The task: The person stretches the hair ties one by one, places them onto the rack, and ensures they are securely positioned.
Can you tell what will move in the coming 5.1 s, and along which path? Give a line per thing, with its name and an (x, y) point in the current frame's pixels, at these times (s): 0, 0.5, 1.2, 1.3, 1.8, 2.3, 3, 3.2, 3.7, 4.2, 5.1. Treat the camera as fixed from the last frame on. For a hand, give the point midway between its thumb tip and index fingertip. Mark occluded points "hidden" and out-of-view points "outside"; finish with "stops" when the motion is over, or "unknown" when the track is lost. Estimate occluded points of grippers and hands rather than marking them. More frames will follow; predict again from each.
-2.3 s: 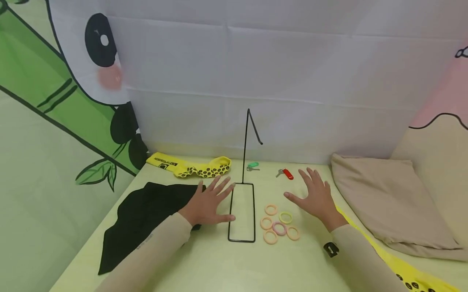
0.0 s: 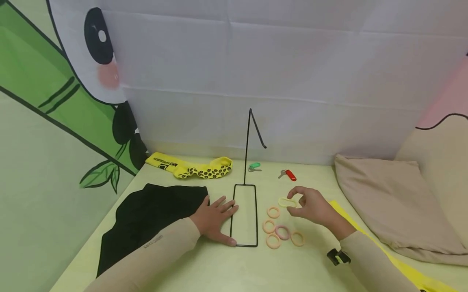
yellow hair tie: (288, 202) (274, 161) (255, 128) stops
orange hair tie: (273, 213) (273, 213) (273, 213) (273, 213) (273, 213) (273, 213) (274, 211) (273, 210) (272, 191) (272, 159) (258, 135)
right hand: (281, 205) (272, 163) (266, 160) (266, 168) (269, 200) (268, 212) (269, 212) (268, 211) (267, 193) (270, 161) (263, 157)

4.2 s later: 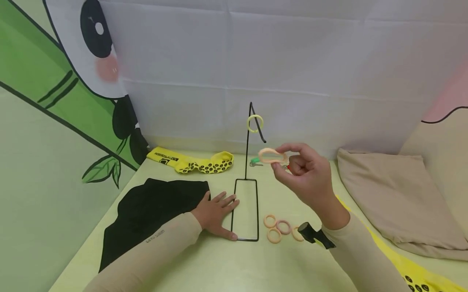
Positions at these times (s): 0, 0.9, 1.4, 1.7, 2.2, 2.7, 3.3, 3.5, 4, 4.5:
orange hair tie: (272, 156) (258, 131) stops
pink hair tie: (284, 227) (284, 227) (284, 227) (284, 227) (283, 228) (283, 226) (273, 216) (273, 211) (276, 169) (259, 133)
right hand: (269, 159) (263, 155) (263, 188) (268, 208) (276, 230) (276, 228) (265, 219) (264, 214) (269, 172) (256, 139)

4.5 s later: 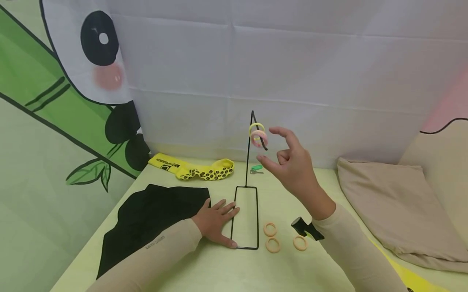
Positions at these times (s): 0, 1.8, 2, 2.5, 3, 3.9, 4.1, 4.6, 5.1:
orange hair tie: (270, 229) (270, 229) (271, 229) (273, 226) (272, 216) (270, 156) (266, 149) (264, 137) (264, 137)
right hand: (257, 145) (265, 227) (266, 229) (267, 225) (266, 216) (265, 158) (261, 152) (264, 154) (279, 168)

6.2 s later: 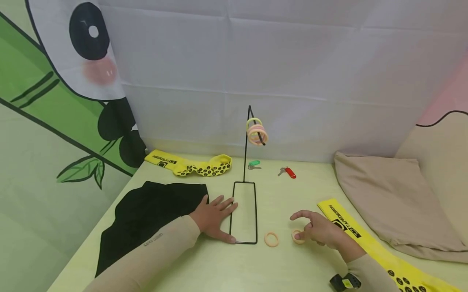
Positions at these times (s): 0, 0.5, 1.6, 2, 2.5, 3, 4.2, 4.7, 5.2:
orange hair tie: (298, 236) (299, 235) (298, 235) (290, 225) (274, 190) (267, 143) (260, 140) stops
right hand: (285, 226) (289, 235) (291, 238) (281, 226) (268, 192) (262, 147) (261, 205) (263, 229) (265, 239)

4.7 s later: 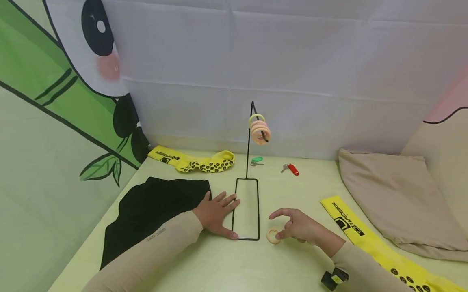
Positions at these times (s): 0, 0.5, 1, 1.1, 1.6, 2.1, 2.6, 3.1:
orange hair tie: (273, 236) (274, 236) (274, 236) (273, 236) (271, 229) (267, 214) (270, 189) (270, 146)
right hand: (265, 227) (267, 237) (266, 237) (266, 236) (262, 230) (259, 215) (262, 191) (263, 151)

